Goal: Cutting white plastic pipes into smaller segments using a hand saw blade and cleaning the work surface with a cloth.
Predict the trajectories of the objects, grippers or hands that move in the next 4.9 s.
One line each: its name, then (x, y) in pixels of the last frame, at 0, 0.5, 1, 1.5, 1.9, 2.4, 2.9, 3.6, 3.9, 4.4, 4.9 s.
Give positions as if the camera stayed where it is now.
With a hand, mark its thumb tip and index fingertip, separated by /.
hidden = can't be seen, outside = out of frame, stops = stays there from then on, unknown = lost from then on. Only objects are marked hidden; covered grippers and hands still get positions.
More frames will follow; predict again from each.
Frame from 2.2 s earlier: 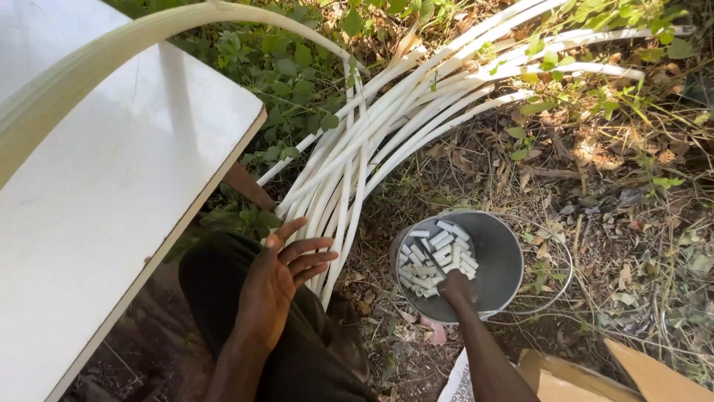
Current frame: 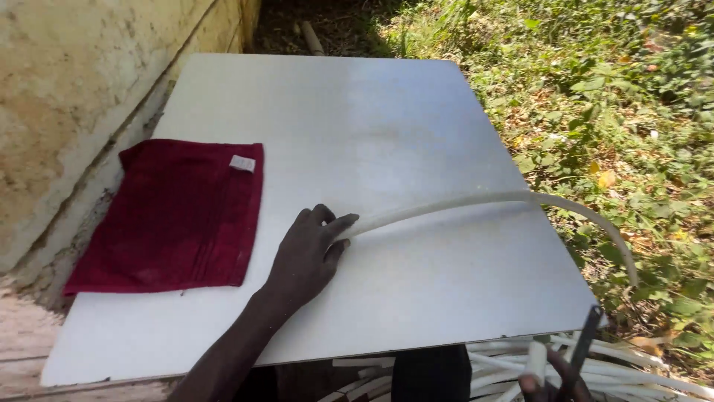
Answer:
hacksaw blade: (581, 352) (367, 256) (358, 256) (356, 259) (359, 253) (369, 245) (370, 237) (332, 200) (375, 244) (364, 230) (332, 207)
long curved white pipe: (502, 197) (479, 202) (470, 195) (469, 197) (465, 197) (444, 200) (432, 195) (432, 196) (441, 196) (457, 194) (448, 193)
short white pipe segment: (535, 362) (344, 235) (329, 227) (328, 227) (328, 228) (277, 209) (306, 216) (309, 215) (311, 212) (311, 198) (310, 196)
left hand: (343, 244)/(354, 216) (325, 244)/(330, 216) (328, 252)/(332, 205) (320, 247)/(337, 214) (334, 235)/(339, 221) (278, 219)/(277, 200) (314, 222)/(314, 208) (313, 221)/(313, 209) (315, 219)/(314, 206) (310, 203)/(310, 190) (307, 202)/(309, 188)
right hand: (523, 379)/(546, 352) (330, 243)/(357, 219) (315, 244)/(340, 223) (315, 246)/(339, 218) (352, 237)/(341, 212) (361, 223)/(356, 206) (358, 211)/(358, 202) (343, 202)/(355, 200) (377, 228)/(360, 221) (366, 249)/(366, 229) (348, 225)/(350, 239)

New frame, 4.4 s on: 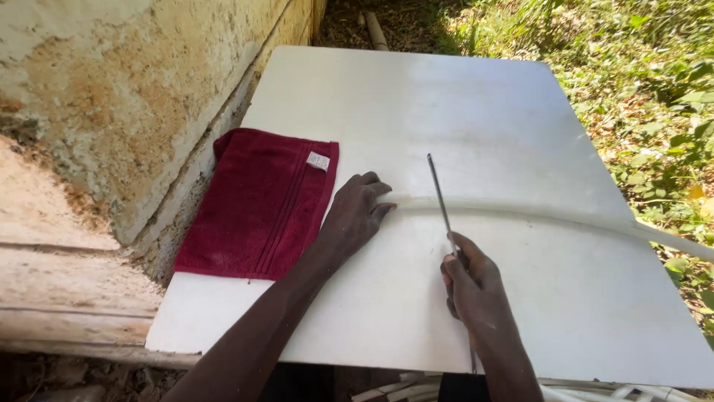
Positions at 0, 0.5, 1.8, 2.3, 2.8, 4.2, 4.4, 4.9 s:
hacksaw blade: (451, 241) (416, 213) (413, 218) (406, 180) (410, 196) hidden hidden (424, 190)
long curved white pipe: (558, 213) (546, 211) (531, 210) (544, 215) (551, 218) (551, 218) (551, 218) (572, 221)
short white pipe segment: (394, 201) (393, 199) (391, 195) (395, 200) (365, 188) outside hidden hidden
left hand: (393, 206)/(392, 192) (389, 204)/(390, 190) (387, 204)/(392, 189) (393, 208)/(395, 195) (369, 191)/(371, 178) outside outside (411, 227)/(406, 201)
right hand: (451, 260)/(448, 238) (429, 232)/(428, 246) (427, 251)/(424, 263) (418, 219)/(417, 233) (424, 226)/(422, 243) (531, 333)/(518, 333) (515, 330)/(505, 329) (437, 228)/(434, 244)

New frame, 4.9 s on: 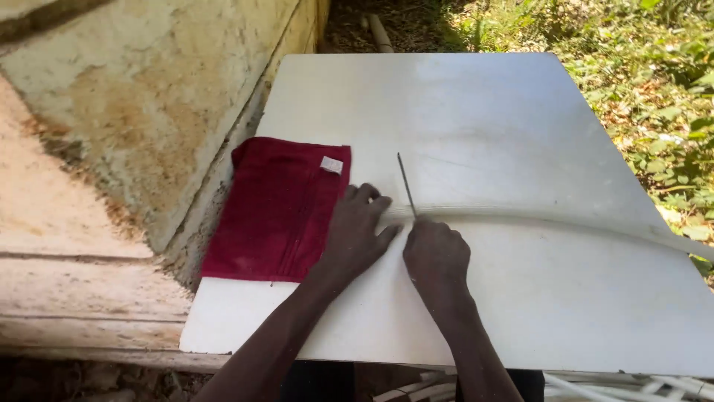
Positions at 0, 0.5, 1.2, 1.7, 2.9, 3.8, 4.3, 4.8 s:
hacksaw blade: (408, 192) (407, 192) (420, 220) (411, 202) (416, 216) (413, 203) (420, 234) (433, 246)
long curved white pipe: (552, 218) (538, 213) (537, 210) (531, 207) (534, 205) (543, 215) (534, 197) (533, 194)
left hand: (396, 229)/(391, 204) (402, 218)/(399, 213) (408, 219)/(395, 220) (401, 216)/(401, 210) (405, 214)/(390, 216) (408, 220)/(392, 220) (403, 214)/(388, 217) (405, 214)/(389, 217)
right hand: (422, 230)/(420, 246) (425, 229)/(424, 246) (436, 262)/(440, 274) (424, 243)/(425, 256) (433, 262)/(438, 271) (436, 255)/(432, 262) (431, 274)/(437, 293) (473, 308)/(461, 313)

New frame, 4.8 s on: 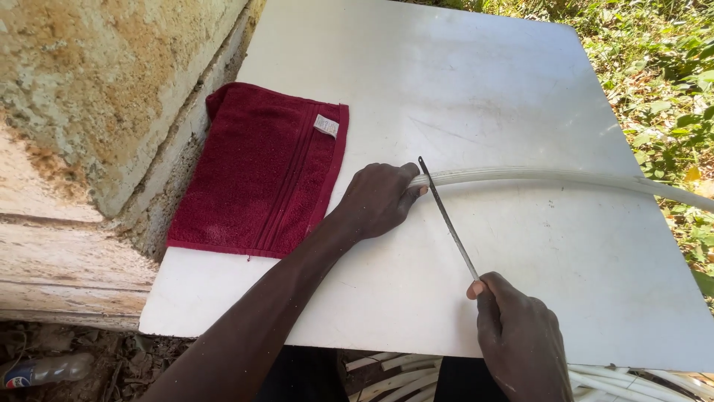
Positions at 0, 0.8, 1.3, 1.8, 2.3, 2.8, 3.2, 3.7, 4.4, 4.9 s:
hacksaw blade: (451, 227) (422, 167) (428, 188) (429, 201) (431, 211) (431, 198) (429, 188) (429, 187) (435, 197) (417, 145)
long curved white pipe: (569, 176) (579, 188) (574, 185) (574, 178) (572, 179) (609, 181) (658, 195) (673, 195) (628, 182) (576, 175)
left hand: (422, 188)/(404, 191) (418, 188)/(414, 185) (418, 179)/(415, 182) (417, 174)/(401, 186) (417, 174)/(413, 183) (420, 174)/(416, 164) (420, 166)/(409, 169) (416, 163)/(404, 168) (421, 169)/(411, 170) (420, 175)/(398, 185)
right hand: (491, 297)/(475, 301) (443, 223)/(442, 225) (447, 248)/(445, 250) (446, 264)/(448, 267) (449, 278)/(448, 278) (448, 255)/(451, 254) (446, 240)/(443, 231) (446, 238)/(441, 228) (454, 245)/(448, 251) (435, 202)/(434, 211)

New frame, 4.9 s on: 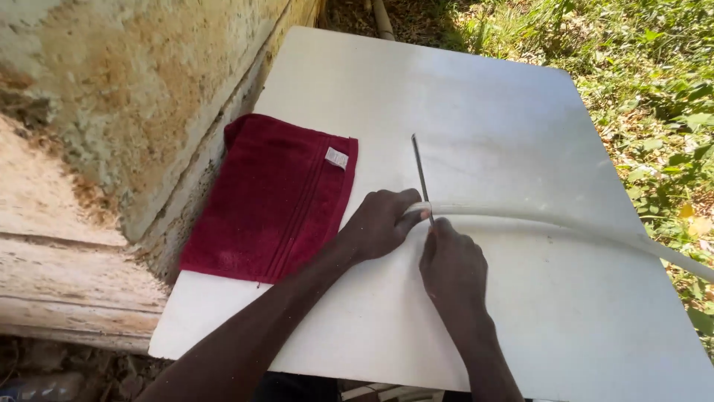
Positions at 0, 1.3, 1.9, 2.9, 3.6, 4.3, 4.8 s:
hacksaw blade: (423, 182) (410, 167) (355, 226) (321, 114) (352, 15) (336, 229) (329, 231)
long curved white pipe: (575, 221) (579, 177) (510, 210) (494, 144) (447, 146) (484, 175) (464, 172)
dark red towel: (274, 199) (274, 199) (274, 199) (274, 200) (304, 115) stops
left hand: (426, 212)/(404, 220) (416, 188)/(403, 205) (357, 255)/(354, 250) (350, 244)/(340, 249) (341, 236)/(326, 242) (319, 242)/(313, 259) (314, 240)/(318, 249)
right hand: (438, 237)/(437, 245) (433, 221)/(433, 236) (383, 288)/(383, 291) (309, 132)/(288, 134) (345, 55)/(330, 46) (373, 288)/(362, 302) (376, 290)/(382, 304)

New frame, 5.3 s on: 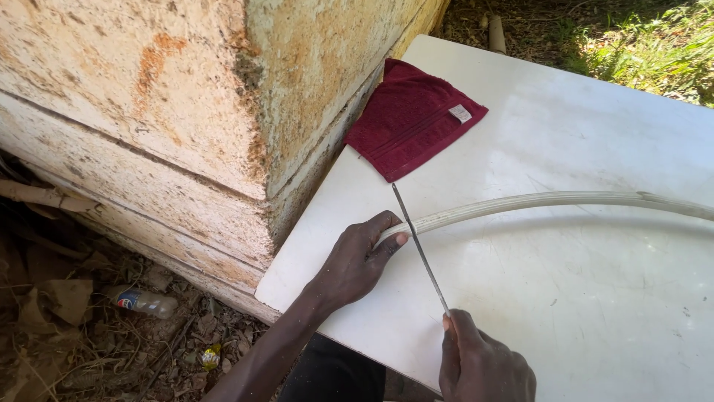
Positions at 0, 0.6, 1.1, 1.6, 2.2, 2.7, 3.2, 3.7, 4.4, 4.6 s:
hacksaw blade: (422, 254) (562, 251) (545, 230) (535, 250) (541, 228) (550, 236) (544, 211) (541, 241) (536, 267) outside
long curved white pipe: (575, 198) outside outside outside outside outside outside outside outside outside
left hand: (405, 232)/(392, 247) (561, 244)/(531, 249) (558, 246)/(531, 255) (541, 216)/(525, 228) (546, 224)/(518, 237) (548, 216)/(527, 234) (546, 234)/(538, 241) (535, 225)/(533, 232) (534, 191)/(528, 195) (529, 195)/(521, 205)
right hand: (450, 328)/(453, 326) (573, 335)/(572, 333) (553, 319)/(552, 320) (539, 334)/(542, 333) (552, 302)/(553, 311) (563, 321)/(553, 315) (548, 292)/(545, 294) (542, 326)/(539, 330) (553, 353)/(539, 355) (712, 330)/outside

